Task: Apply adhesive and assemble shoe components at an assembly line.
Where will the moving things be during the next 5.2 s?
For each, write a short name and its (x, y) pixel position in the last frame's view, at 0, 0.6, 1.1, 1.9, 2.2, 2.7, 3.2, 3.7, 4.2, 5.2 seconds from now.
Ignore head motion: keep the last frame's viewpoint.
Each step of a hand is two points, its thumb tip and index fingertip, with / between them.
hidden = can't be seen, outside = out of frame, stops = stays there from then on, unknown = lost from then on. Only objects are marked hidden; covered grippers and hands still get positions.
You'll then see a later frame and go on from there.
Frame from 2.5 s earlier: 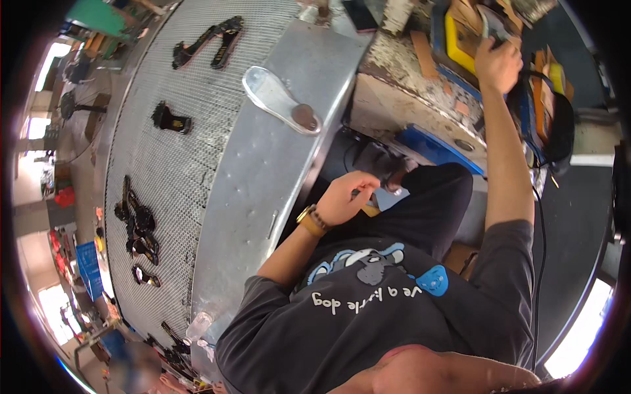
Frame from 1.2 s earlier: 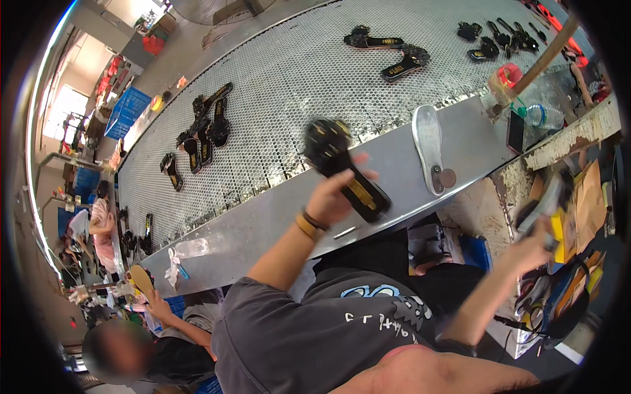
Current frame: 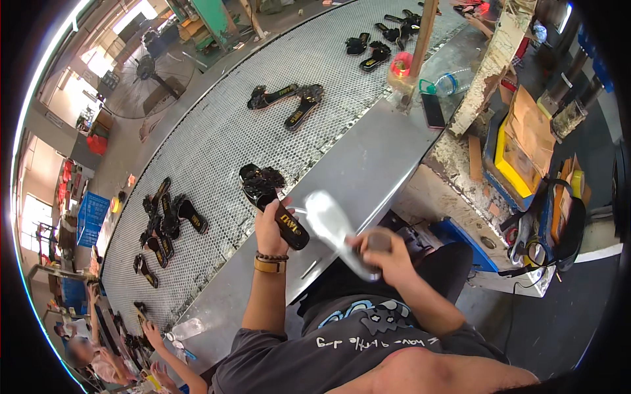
metal shoe last with round peg: (341, 234) (408, 266) (417, 254) (514, 180) (531, 157) (531, 139) (541, 132) (541, 132) (541, 132) (531, 140)
black embellished sandal: (273, 205) (360, 195) (423, 239) (515, 154) (535, 142) (535, 125) (541, 118) (540, 118) (541, 117) (533, 124)
left hand: (277, 204)/(282, 197) (357, 212)/(374, 214) (405, 254)/(418, 258) (407, 292)/(418, 281) (388, 278)/(392, 271) (394, 276)/(395, 271) (399, 261)/(398, 260) stops
right hand: (363, 256)/(359, 245) (423, 314)/(421, 309) (403, 286)/(419, 278) (508, 210)/(509, 203) (511, 172)/(532, 186) (517, 145)/(543, 157) (540, 141)/(554, 148) (543, 143)/(555, 143) (541, 143)/(555, 145) (524, 153)/(538, 156)

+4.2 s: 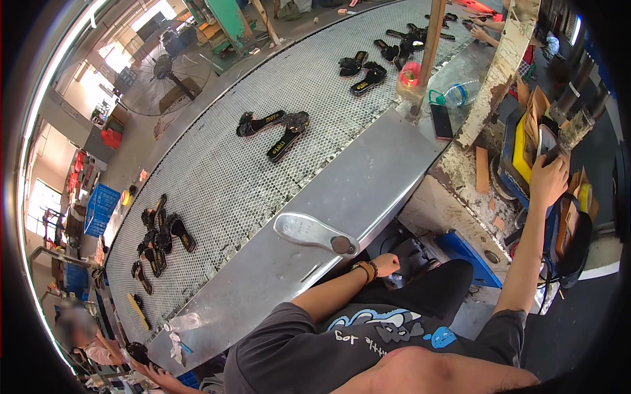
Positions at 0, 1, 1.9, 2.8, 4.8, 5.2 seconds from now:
metal shoe last with round peg: (546, 143) (537, 152) (536, 149) (537, 154) (529, 165) (330, 247)
black embellished sandal: (547, 128) (538, 136) (543, 131) (533, 130) (536, 150) (266, 183)
black embellished sandal: (259, 122) (259, 122) (259, 122) (259, 122) (253, 198) (289, 225)
left hand: (398, 267)/(395, 267) (400, 271)/(398, 271) (390, 255)/(390, 255) (296, 155)/(291, 149) (257, 222)/(267, 219) (293, 238)/(313, 231)
right hand: (547, 155)/(561, 156) (529, 165)/(544, 168) (526, 165)/(542, 167) (531, 170)/(547, 171) (531, 173)/(541, 170) (353, 276)/(354, 255)

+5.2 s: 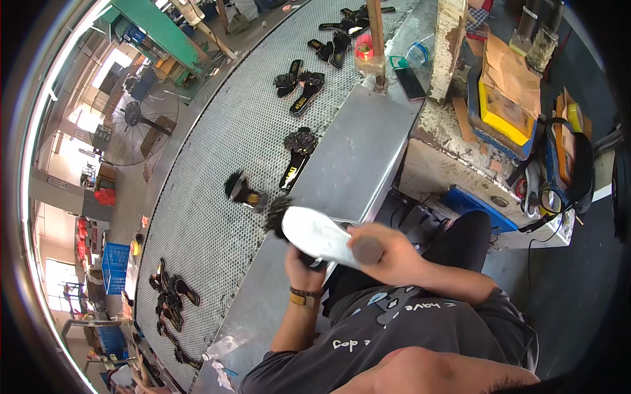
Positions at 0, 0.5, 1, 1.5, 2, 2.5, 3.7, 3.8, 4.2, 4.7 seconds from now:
metal shoe last with round peg: (318, 230) (318, 230) (318, 230) (318, 230) (318, 230) (318, 230) (317, 241) (322, 246) (358, 212) (474, 148)
metal shoe last with round peg: (327, 237) (344, 226) (513, 100) (514, 79) (513, 78) (519, 75) (349, 153) stops
black embellished sandal: (246, 193) (220, 260) stops
black embellished sandal: (288, 227) (325, 206) (521, 80) (514, 59) (518, 60) (519, 60) (270, 213) stops
black embellished sandal: (297, 157) (297, 157) (297, 157) (297, 157) (283, 170) (265, 183) (252, 251) (248, 247) (348, 199) (456, 123)
left hand: (296, 239)/(314, 226) (343, 241)/(351, 220) (368, 241)/(376, 232) (369, 240)/(375, 233) (282, 184)/(267, 177) (279, 187)/(287, 178) (254, 247)/(264, 237) (250, 244)/(261, 234) (360, 232)/(371, 220) (418, 279)/(435, 248)
right hand: (361, 260)/(356, 239) (359, 265)/(371, 231) (501, 114)/(531, 117) (501, 92)/(530, 97) (522, 89)/(527, 86) (519, 79)/(528, 79) (334, 253)/(339, 241) (333, 257)/(341, 247) (362, 264)/(375, 238) (484, 184)/(487, 184)

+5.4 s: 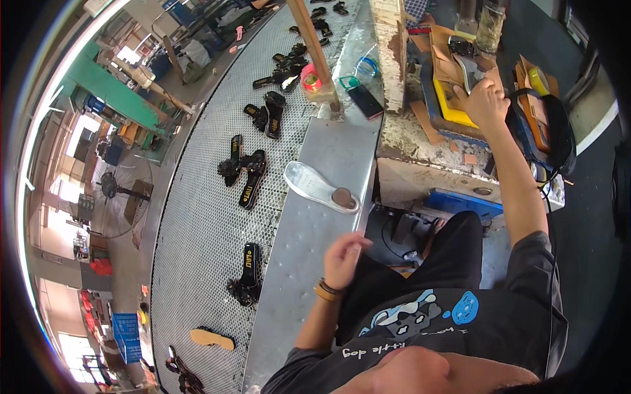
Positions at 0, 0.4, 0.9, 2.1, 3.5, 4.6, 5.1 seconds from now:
metal shoe last with round peg: (471, 73) (475, 60) (475, 64) (339, 278) (473, 62) (475, 62) (331, 271)
black embellished sandal: (462, 52) (465, 42) (467, 44) (227, 258) stops
black embellished sandal: (252, 178) (253, 176) (254, 202) (310, 282) (466, 42) (465, 45) (267, 233)
black embellished sandal: (273, 112) (273, 112) (273, 112) (273, 112) (273, 112) (271, 269) (294, 278)
left hand: (353, 245)/(358, 232) (247, 192)/(227, 190) (256, 227)/(258, 221) (337, 282)/(350, 262) (308, 192)/(313, 187) (294, 275)/(292, 248) (313, 271)/(322, 258)
right hand: (461, 89)/(487, 90) (470, 73)/(490, 73) (479, 56)/(496, 48) (366, 288)/(365, 284) (468, 74)/(495, 72) (476, 55)/(488, 53) (367, 281)/(368, 276)

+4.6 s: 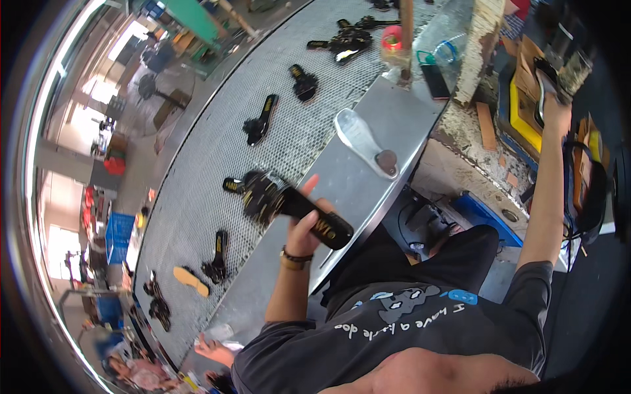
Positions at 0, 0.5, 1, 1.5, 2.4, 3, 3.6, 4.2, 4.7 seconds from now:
metal shoe last with round peg: (547, 94) (352, 227) (357, 221) (536, 125) (548, 100) (543, 94) (538, 102) (327, 194) (332, 196)
metal shoe last with round peg: (366, 144) (366, 144) (366, 144) (366, 144) (366, 144) (366, 144) (366, 144) (366, 144) (358, 163)
black embellished sandal: (544, 75) (300, 171) (239, 223) stops
black embellished sandal: (294, 206) (309, 222) (340, 205) (540, 96) (553, 79) (548, 73) (533, 84) (210, 207) (210, 207)
black embellished sandal: (260, 120) (260, 120) (260, 120) (260, 120) (254, 131) (257, 154) (343, 239) (274, 227) (254, 199)
left hand: (314, 219)/(320, 192) (330, 222)/(343, 213) (364, 227)/(371, 212) (424, 298)/(440, 288) (269, 128)/(253, 119) (250, 163)/(235, 163) (332, 229)/(362, 234) (260, 226)/(270, 211) (254, 199)/(258, 184)
right hand: (549, 89)/(560, 93) (381, 251)/(384, 246) (378, 255)/(389, 236) (523, 153)/(540, 159) (558, 114)/(563, 110) (552, 102)/(558, 100) (538, 108)/(549, 107) (364, 215)/(359, 201) (369, 174)/(381, 168)

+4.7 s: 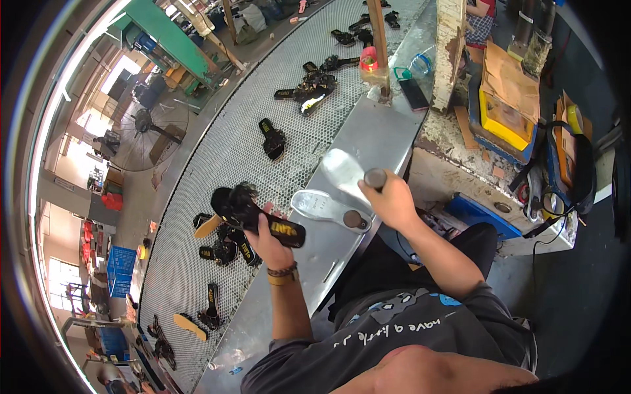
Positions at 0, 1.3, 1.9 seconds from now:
metal shoe last with round peg: (351, 177) (509, 98) hidden
left hand: (256, 217)/(259, 204) (303, 238)/(286, 225) (304, 234)/(287, 222)
right hand: (361, 185)/(373, 179) (504, 102)/(526, 107) (514, 85)/(538, 87)

